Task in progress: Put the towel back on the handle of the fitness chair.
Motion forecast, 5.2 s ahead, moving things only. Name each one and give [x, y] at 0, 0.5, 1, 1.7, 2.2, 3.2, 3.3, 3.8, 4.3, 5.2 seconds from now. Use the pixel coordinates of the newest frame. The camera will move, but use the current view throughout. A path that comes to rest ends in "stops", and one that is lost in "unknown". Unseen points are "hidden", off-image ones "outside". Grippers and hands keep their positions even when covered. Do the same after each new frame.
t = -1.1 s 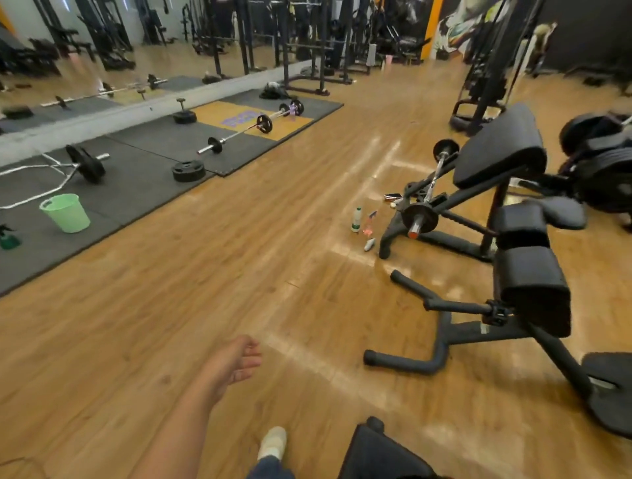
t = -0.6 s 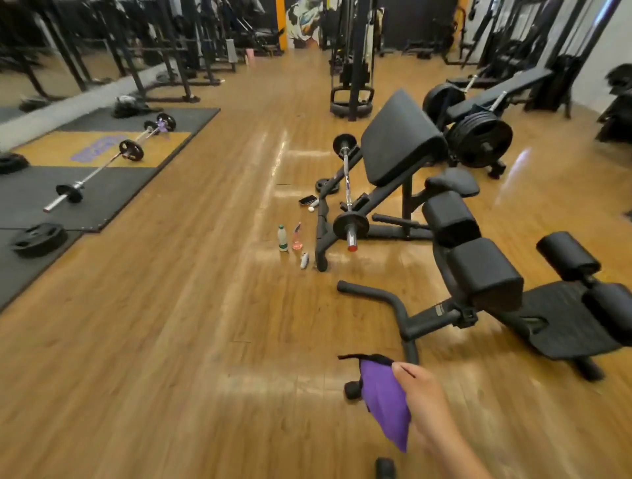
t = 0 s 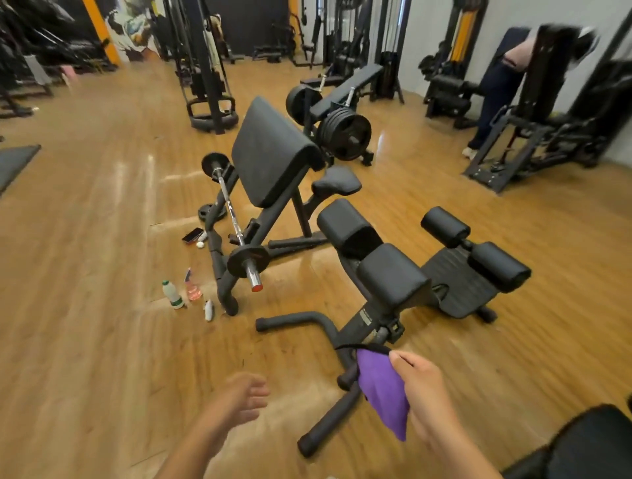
purple towel with black trim: hidden [381, 277] [394, 247] [387, 253] [383, 250] [390, 258] [389, 257] [369, 263] [363, 263] [374, 288]

